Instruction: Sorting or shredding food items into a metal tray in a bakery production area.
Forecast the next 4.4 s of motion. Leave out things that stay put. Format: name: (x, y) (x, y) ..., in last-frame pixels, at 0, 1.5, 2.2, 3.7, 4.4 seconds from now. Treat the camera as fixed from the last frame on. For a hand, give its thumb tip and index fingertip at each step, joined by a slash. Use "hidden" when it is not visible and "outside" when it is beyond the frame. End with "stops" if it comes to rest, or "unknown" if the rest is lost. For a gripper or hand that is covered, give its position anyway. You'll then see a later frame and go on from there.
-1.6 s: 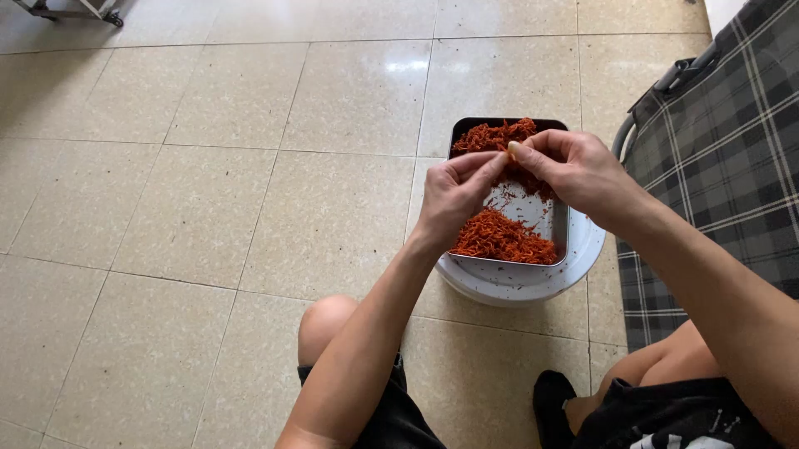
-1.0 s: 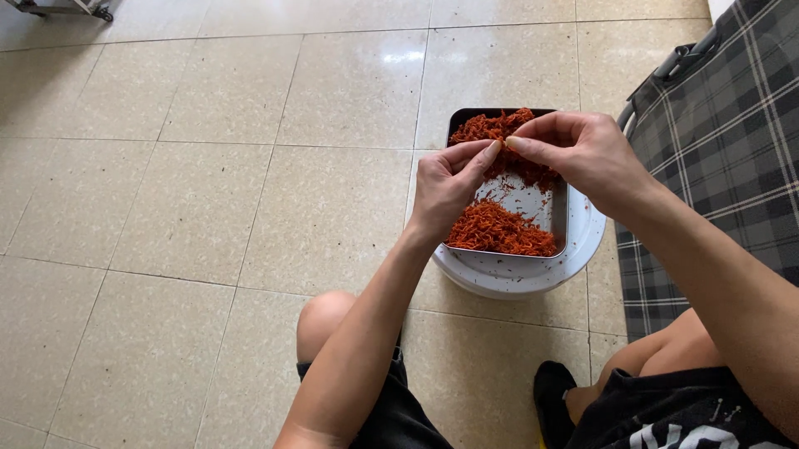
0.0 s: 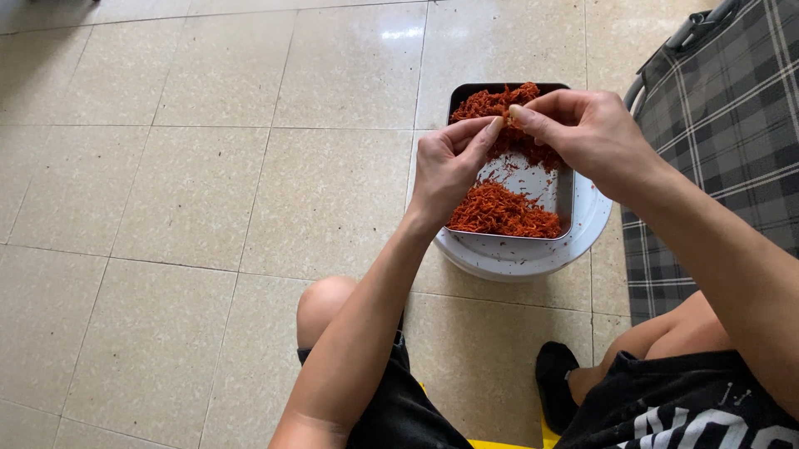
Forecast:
piece of red dried shredded meat: (507, 116) (503, 136) (501, 168) (499, 130) (499, 123)
left hand: (496, 127)/(502, 118) (505, 142)/(512, 136) (498, 171)/(486, 174) (490, 124)/(507, 120) (475, 125)/(485, 120)
right hand: (523, 118)/(518, 121) (514, 135)/(515, 134) (515, 167)/(527, 161) (504, 134)/(508, 131) (523, 109)/(520, 119)

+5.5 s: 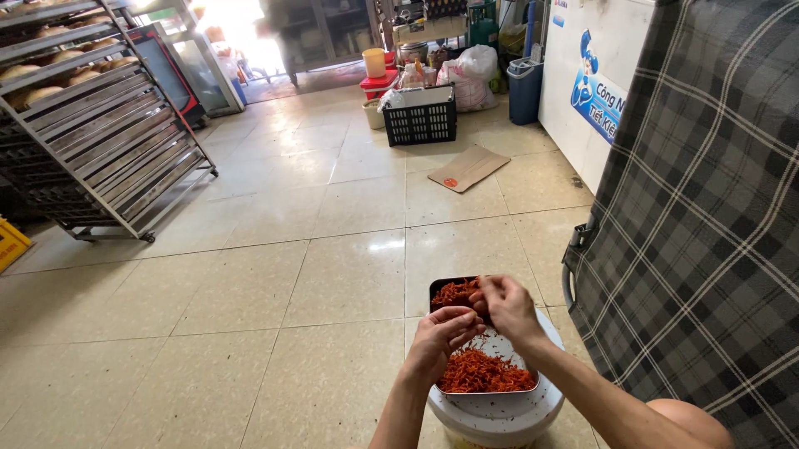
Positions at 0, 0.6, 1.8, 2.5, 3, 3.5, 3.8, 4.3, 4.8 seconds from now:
piece of red dried shredded meat: (478, 312) (471, 299) (466, 298) (459, 298) (461, 296) (465, 293) (459, 297) (462, 303) (455, 301)
left hand: (466, 314)/(470, 310) (454, 305)/(462, 305) (458, 306)/(461, 300) (445, 301)/(451, 295) (450, 303)/(455, 298) (458, 304)/(465, 301) (452, 303)/(458, 299) (458, 305)/(460, 301) (450, 304)/(454, 301)
right hand: (483, 279)/(479, 286) (474, 293)/(474, 291) (475, 292)/(473, 299) (469, 299)/(466, 305) (469, 294)/(469, 297) (471, 288)/(469, 292) (469, 293)/(469, 300) (469, 301)/(470, 302) (484, 285)/(485, 296)

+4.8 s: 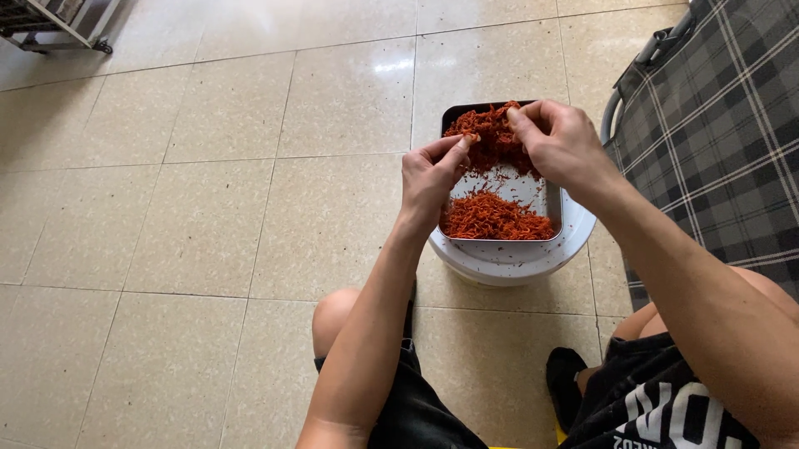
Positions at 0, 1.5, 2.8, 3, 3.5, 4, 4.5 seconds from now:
left hand: (466, 141)/(472, 136) (475, 150)/(480, 145) (481, 151)/(483, 160) (486, 152)/(486, 143) (479, 147)/(483, 137) (475, 147)/(480, 139) (480, 154)/(485, 145)
right hand: (515, 113)/(514, 127) (491, 137)/(492, 142) (497, 129)/(494, 142) (493, 133)/(490, 144) (489, 138)/(489, 146) (486, 139)/(487, 141) (485, 142)/(489, 149)

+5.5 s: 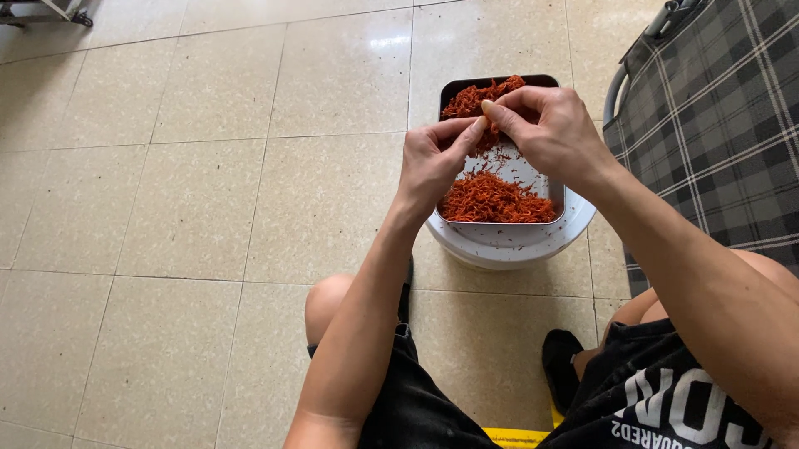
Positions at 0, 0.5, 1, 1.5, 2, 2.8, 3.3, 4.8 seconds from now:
piece of red dried shredded meat: (484, 115) (485, 110) (480, 113) (484, 124) (477, 129) (474, 123) (483, 126) (493, 158)
left hand: (482, 126)/(488, 121) (469, 117)/(473, 113) (467, 117)/(467, 111) (476, 132)/(478, 126) (469, 133)/(469, 129) (461, 125)/(468, 127) (476, 134)/(478, 131) (483, 161)/(476, 172)
right hand: (491, 112)/(491, 120) (508, 83)/(502, 100) (501, 104)/(502, 102) (502, 101)/(501, 109) (491, 131)/(487, 124) (500, 116)/(504, 115) (497, 106)/(499, 122) (504, 148)/(511, 146)

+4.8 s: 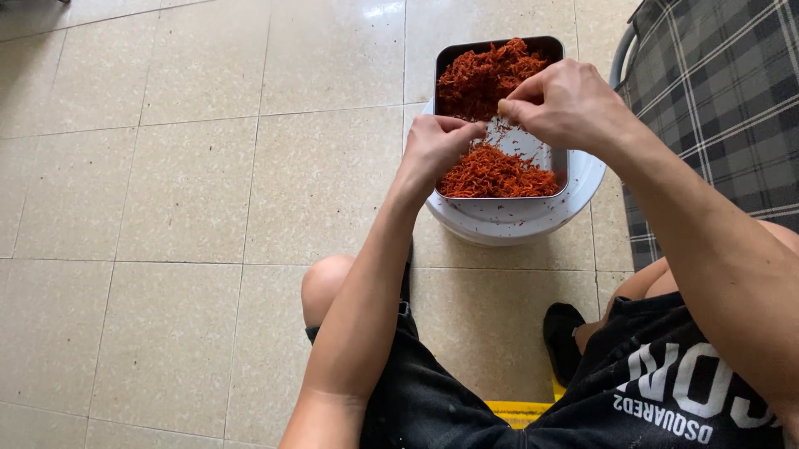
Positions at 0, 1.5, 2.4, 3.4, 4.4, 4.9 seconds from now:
piece of red dried shredded meat: (492, 122) (484, 125) (492, 94) (504, 116) (469, 98) (480, 113)
left hand: (481, 126)/(475, 139) (441, 85)/(488, 92) (473, 102)/(482, 92) (496, 126)/(499, 124) (463, 104)/(467, 99) (475, 119)/(477, 118)
right hand: (504, 111)/(512, 108) (492, 133)/(493, 112) (499, 93)/(495, 98) (515, 108)/(510, 121) (487, 89)/(484, 101) (481, 105)/(489, 111)

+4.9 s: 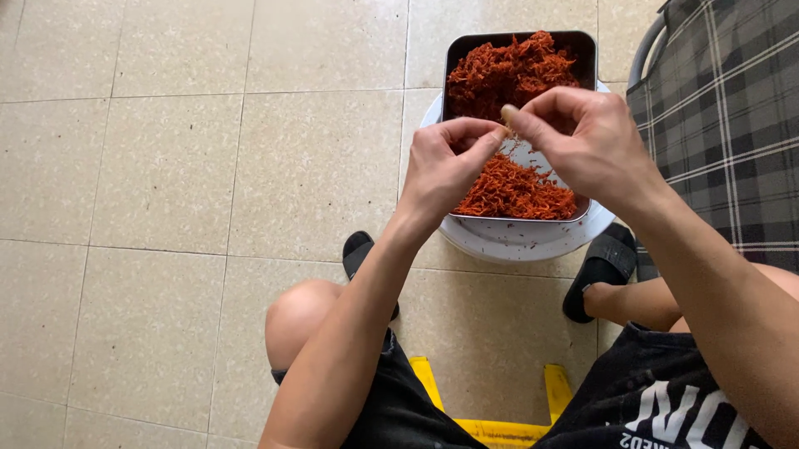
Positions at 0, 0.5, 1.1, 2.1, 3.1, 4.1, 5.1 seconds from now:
piece of red dried shredded meat: (507, 127) (502, 118) (502, 111) (514, 114) (492, 101) (504, 111) (500, 111)
left hand: (501, 134)/(502, 130) (453, 98)/(504, 116) (497, 125)/(506, 112) (501, 127)/(510, 121) (480, 111)/(489, 98) (496, 121)/(500, 118) (497, 123)/(502, 111)
right hand: (511, 122)/(518, 124) (516, 127)/(522, 117) (515, 107)/(521, 112) (525, 99)/(522, 114) (545, 83)/(542, 94) (514, 110)/(515, 119) (510, 113)/(514, 118)

